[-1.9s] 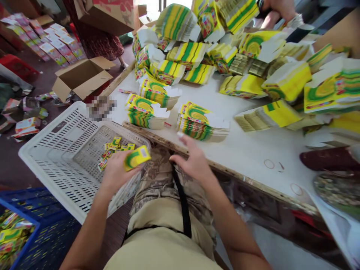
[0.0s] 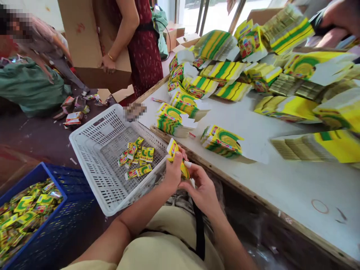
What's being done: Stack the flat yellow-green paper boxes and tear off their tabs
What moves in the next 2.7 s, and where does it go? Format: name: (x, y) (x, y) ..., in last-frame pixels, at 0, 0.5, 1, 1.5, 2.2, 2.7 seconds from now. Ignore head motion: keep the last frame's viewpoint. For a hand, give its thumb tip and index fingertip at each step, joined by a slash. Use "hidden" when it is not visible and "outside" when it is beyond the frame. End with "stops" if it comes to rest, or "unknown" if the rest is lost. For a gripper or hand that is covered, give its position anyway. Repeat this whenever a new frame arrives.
flat yellow-green paper box: (178, 157) (192, 163) (192, 182) (186, 176) (184, 171) (134, 154)
left hand: (175, 152)/(183, 152) (181, 169)/(180, 145) (195, 195)/(196, 166) (187, 187)/(187, 163) (181, 182)/(183, 166) (153, 167)/(149, 155)
right hand: (181, 180)/(186, 167) (207, 171)/(198, 169) (198, 172)/(197, 158) (191, 178)/(186, 163) (186, 178)/(187, 164) (234, 145)/(238, 141)

